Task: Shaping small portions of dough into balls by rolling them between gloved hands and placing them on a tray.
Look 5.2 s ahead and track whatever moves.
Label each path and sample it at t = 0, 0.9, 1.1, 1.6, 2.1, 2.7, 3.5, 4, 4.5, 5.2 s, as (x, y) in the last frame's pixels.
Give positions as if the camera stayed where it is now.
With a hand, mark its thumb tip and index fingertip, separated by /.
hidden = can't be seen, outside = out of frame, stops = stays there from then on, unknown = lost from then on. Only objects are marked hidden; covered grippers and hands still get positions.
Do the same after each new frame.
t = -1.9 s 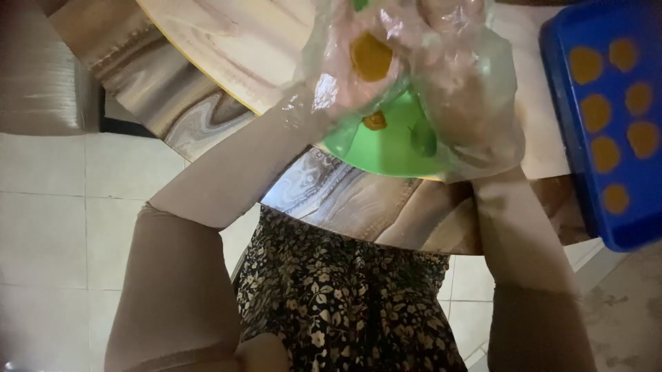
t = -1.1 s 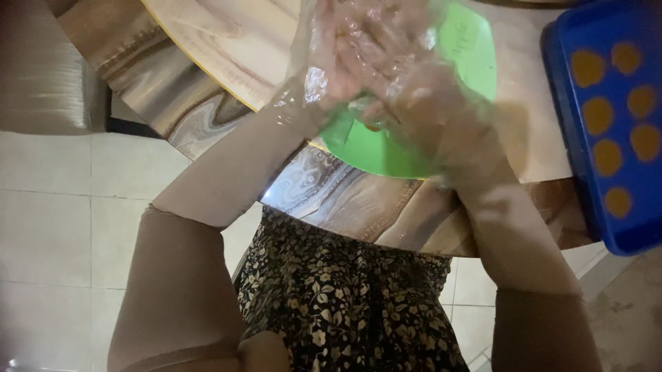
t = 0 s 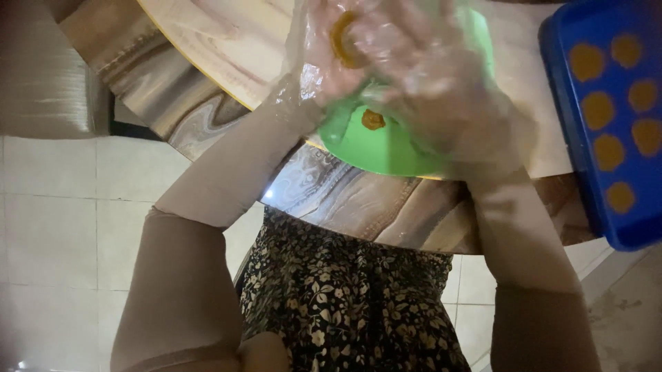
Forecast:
flattened orange dough piece: (346, 39) (353, 40) (353, 41) (364, 42) (378, 72) (390, 85) (369, 36) (359, 37) (362, 39) (356, 34)
left hand: (329, 3)/(348, 19) (317, 3)/(340, 27) (336, 33)/(350, 27) outside/(347, 29) (421, 93)/(440, 42) (350, 86)/(398, 17) (344, 3)/outside (325, 11)/(330, 27) (347, 25)/(344, 4) (311, 13)/(359, 20)
right hand: (364, 99)/(357, 36) (375, 81)/(398, 41) (451, 54)/(365, 17) (425, 58)/(412, 21) (353, 100)/(374, 48) (353, 88)/(374, 88) (406, 43)/(415, 15) (345, 93)/(369, 8) (361, 91)/(376, 9) (367, 124)/(371, 30)

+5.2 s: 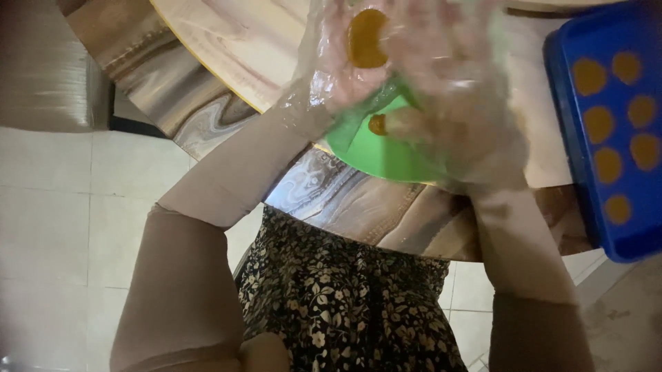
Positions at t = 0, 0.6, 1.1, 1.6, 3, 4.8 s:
flattened orange dough piece: (367, 38) (368, 27) (376, 43) (372, 52) (392, 81) (377, 41)
left hand: (324, 16)/(371, 25) (400, 54)/(397, 5) (395, 51)/(386, 31) outside/(386, 13) outside/(426, 30) outside/(399, 1)
right hand: (376, 128)/(384, 36) (359, 101)/(371, 50) (377, 125)/(383, 28) (358, 106)/(380, 26) (401, 49)/(402, 43) (410, 73)/outside

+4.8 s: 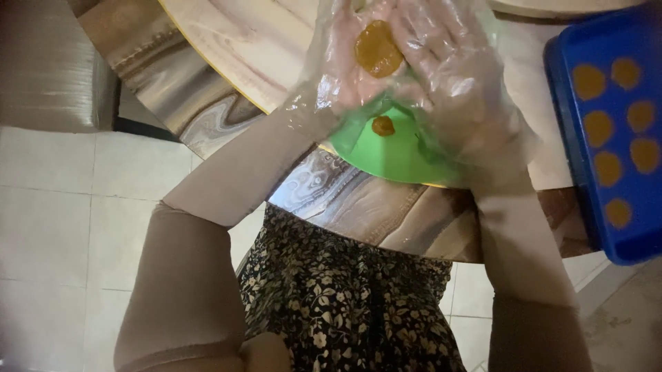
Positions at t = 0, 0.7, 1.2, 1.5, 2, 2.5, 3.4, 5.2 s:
flattened orange dough piece: (378, 49) (383, 49) (375, 47) (370, 45) (378, 51) (387, 74) (408, 80) (382, 41)
left hand: outside/(399, 11) (320, 2)/(400, 36) outside (335, 8)/(395, 21) (344, 5)/outside outside/(426, 26) outside/(460, 68) outside
right hand: (409, 80)/outside (431, 32)/(407, 18) (362, 111)/(378, 29) (361, 112)/(375, 22) (389, 108)/(389, 18) (403, 52)/(401, 29) (409, 80)/(411, 68) (408, 77)/(416, 9)

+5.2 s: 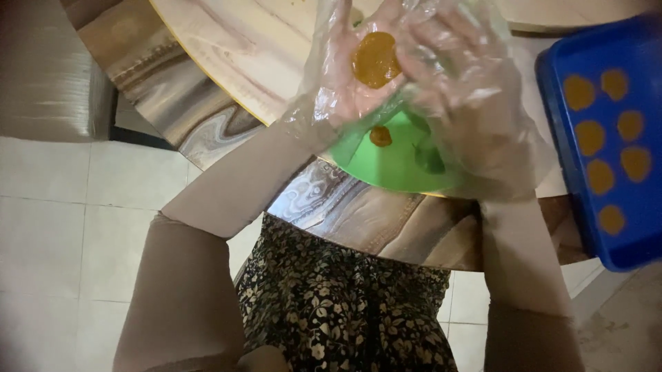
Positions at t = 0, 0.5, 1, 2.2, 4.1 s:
flattened orange dough piece: (375, 60) (381, 72) (371, 64) (370, 63) (365, 67)
left hand: outside/(417, 4) outside/(417, 8) outside outside/(386, 6) outside/(417, 0)
right hand: (401, 95)/(407, 31) (425, 53)/(403, 37) (421, 84)/(414, 38) (398, 89)/(378, 41) (371, 118)/(387, 36)

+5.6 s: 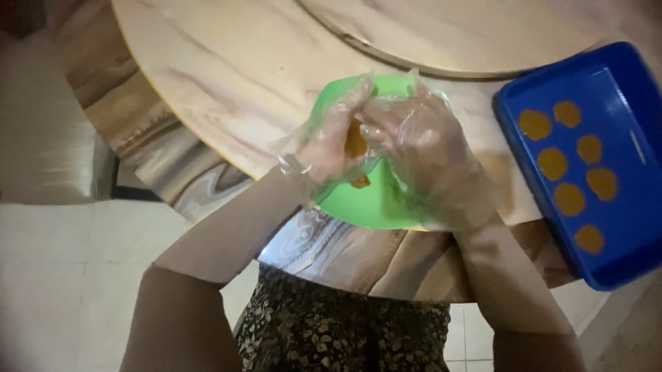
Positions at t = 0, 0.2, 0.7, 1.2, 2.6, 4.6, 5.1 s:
flattened orange dough piece: (355, 138) (354, 129) (351, 130) (353, 124) (344, 119) (357, 121) (361, 129)
left hand: (372, 66)/(387, 101) (369, 70)/(383, 88) (366, 73)/(388, 87) (368, 64)/(394, 84) (382, 150)/(337, 44) (362, 139)/(385, 95) (377, 141)/(367, 80)
right hand: (374, 83)/(376, 85) (408, 143)/(406, 115) (423, 148)/(404, 109) (454, 154)/(412, 107) (389, 92)/(373, 103) (345, 127)/(346, 105) (336, 139)/(348, 129)

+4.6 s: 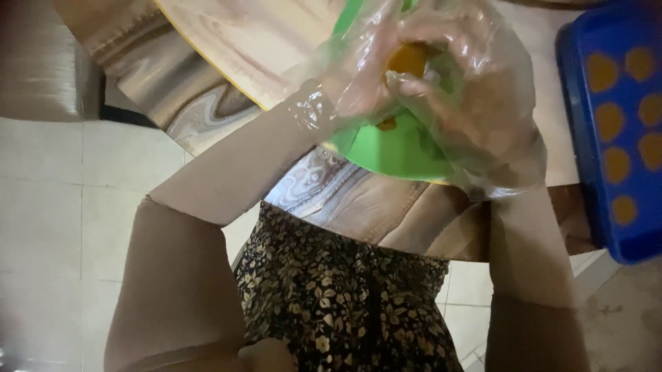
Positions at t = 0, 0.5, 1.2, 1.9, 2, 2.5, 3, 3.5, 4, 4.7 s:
flattened orange dough piece: (408, 61) (404, 74) (439, 47) (394, 56) (394, 54) (397, 51) (416, 35) (418, 32) (404, 19) (416, 47)
left hand: (409, 86)/(442, 31) (413, 92)/(415, 11) outside/(471, 3) outside outside outside outside outside outside outside
right hand: (396, 67)/(403, 35) (379, 83)/(403, 69) (462, 24)/(433, 21) (410, 58)/(407, 26) (415, 51)/(410, 25) (414, 43)/(405, 22) (445, 14)/(440, 5) (427, 34)/(430, 13) (440, 38)/(442, 11) (430, 32)/outside

